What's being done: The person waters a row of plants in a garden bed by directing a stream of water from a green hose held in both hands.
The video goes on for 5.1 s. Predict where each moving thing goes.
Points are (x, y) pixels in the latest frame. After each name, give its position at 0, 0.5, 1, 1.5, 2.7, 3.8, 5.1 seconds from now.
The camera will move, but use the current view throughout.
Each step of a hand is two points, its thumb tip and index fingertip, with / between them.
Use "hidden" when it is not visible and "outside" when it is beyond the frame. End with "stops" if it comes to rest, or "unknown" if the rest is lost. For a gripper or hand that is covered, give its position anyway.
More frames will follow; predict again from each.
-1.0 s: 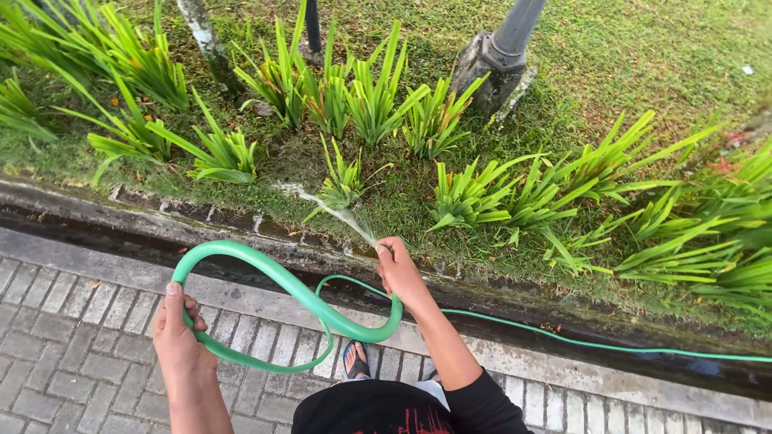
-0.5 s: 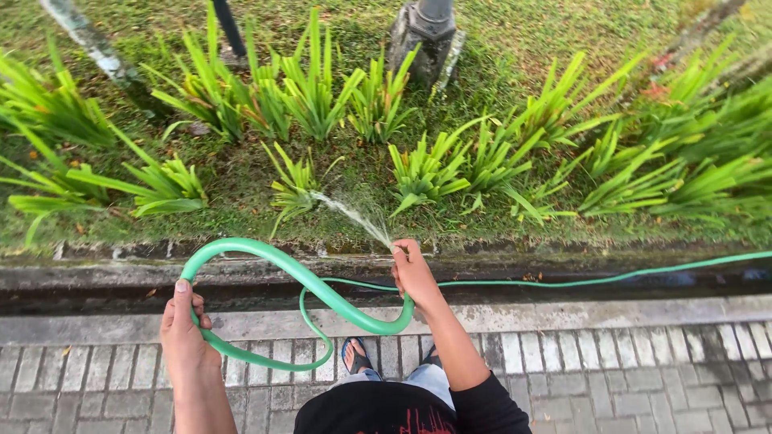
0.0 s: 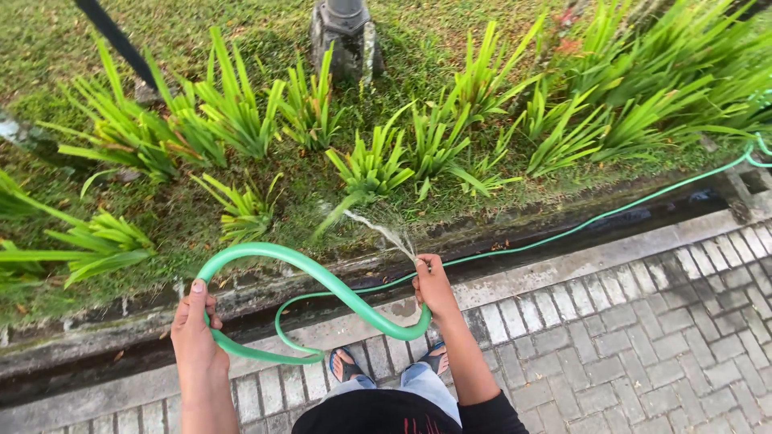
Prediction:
green garden hose: (330, 282) (426, 263) (451, 268) (396, 272) (577, 258) (634, 289) (688, 227)
left hand: (194, 287)/(204, 303) (306, 248)/(310, 265) (347, 243)/(353, 254) (281, 272)/(292, 282) (470, 236)/(472, 241) (541, 266)/(534, 258) (635, 240)/(628, 245)
right hand: (418, 261)/(416, 260) (528, 260)/(526, 259) (551, 237)/(546, 235) (488, 221)/(482, 220) (695, 216)/(686, 215) (742, 216)/(729, 215) (743, 184)/(735, 185)

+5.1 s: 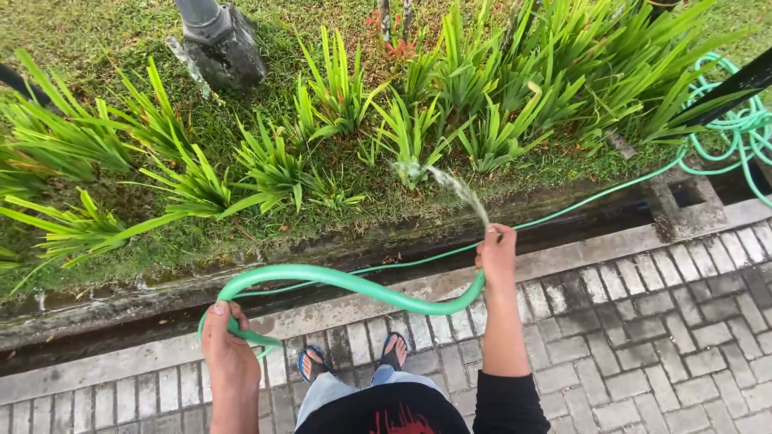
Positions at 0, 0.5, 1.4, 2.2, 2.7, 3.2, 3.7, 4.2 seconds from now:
green garden hose: (359, 285) (374, 270) (309, 280) (248, 294) (196, 328) (177, 342) (173, 348) (225, 313)
left hand: (218, 307)/(227, 309) (238, 288)/(242, 297) (161, 309)/(174, 316) (97, 335)/(120, 332) (60, 361)/(92, 353) (57, 361)/(89, 353) (58, 358)/(91, 351) (83, 331)/(110, 330)
right hand: (490, 229)/(491, 229) (522, 235)/(526, 235) (421, 231)/(423, 230) (368, 205)/(370, 203) (294, 213)/(297, 212) (265, 222)/(267, 221) (251, 234)/(252, 232) (328, 240)/(330, 238)

